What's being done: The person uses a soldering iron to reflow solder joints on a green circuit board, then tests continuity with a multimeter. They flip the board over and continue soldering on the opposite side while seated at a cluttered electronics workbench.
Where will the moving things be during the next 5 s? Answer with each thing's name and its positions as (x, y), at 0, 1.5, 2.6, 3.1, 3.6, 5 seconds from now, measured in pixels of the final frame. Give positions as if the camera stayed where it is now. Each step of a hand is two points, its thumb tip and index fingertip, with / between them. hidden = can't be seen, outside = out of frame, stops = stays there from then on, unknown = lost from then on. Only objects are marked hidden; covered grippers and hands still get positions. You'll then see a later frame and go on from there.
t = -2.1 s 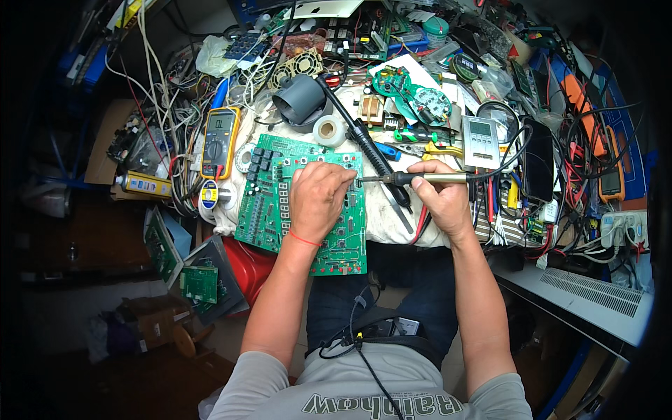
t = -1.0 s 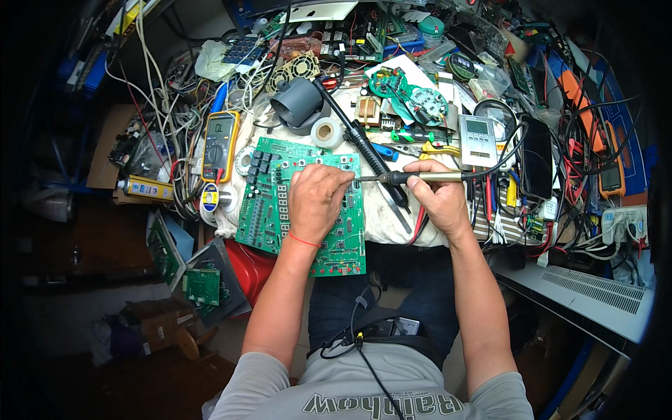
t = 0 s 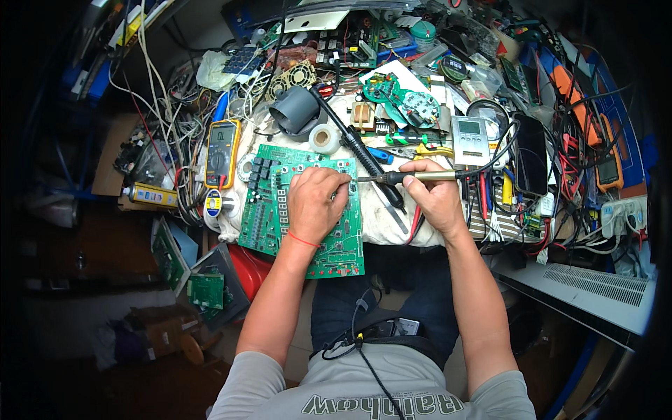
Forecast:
right hand: (404, 181)/(400, 171) (402, 182)/(399, 172) (402, 181)/(398, 174) (402, 180)/(399, 172) (405, 181)/(400, 173) (416, 173)/(412, 164)

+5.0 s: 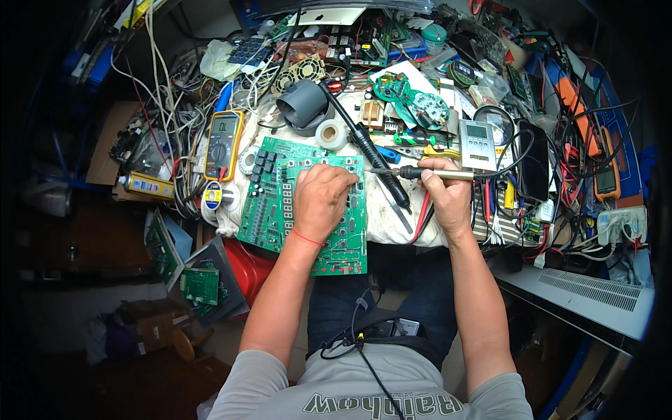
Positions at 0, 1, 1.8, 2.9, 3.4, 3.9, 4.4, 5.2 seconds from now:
left hand: (348, 183)/(355, 180) (348, 183)/(355, 180) (325, 193)/(325, 183) (370, 240)/(370, 232) (345, 200)/(342, 193) (346, 193)/(343, 191) unknown

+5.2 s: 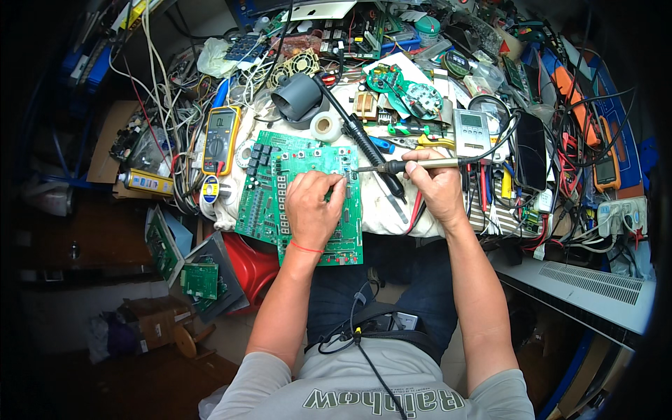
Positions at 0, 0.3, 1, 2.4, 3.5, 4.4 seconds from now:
left hand: (343, 182)/(339, 181) (343, 182)/(339, 181) (338, 178)/(335, 176) (344, 174)/(347, 169) stops

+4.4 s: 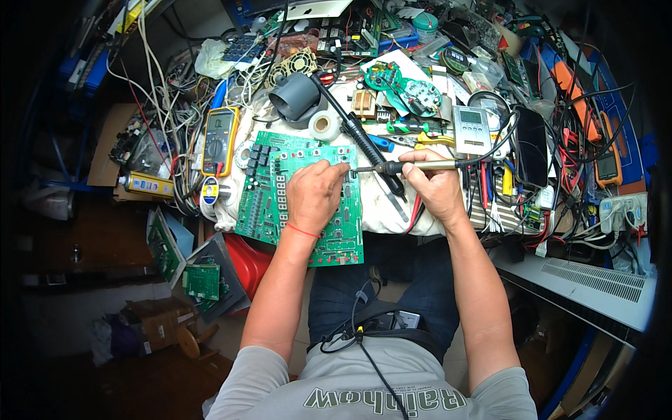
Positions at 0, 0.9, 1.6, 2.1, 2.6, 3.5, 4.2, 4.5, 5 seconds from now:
soldering iron with beige handle: (407, 167) (409, 165) (407, 166) (407, 166) (408, 166) (410, 165) (432, 158) (506, 74) (514, 34)

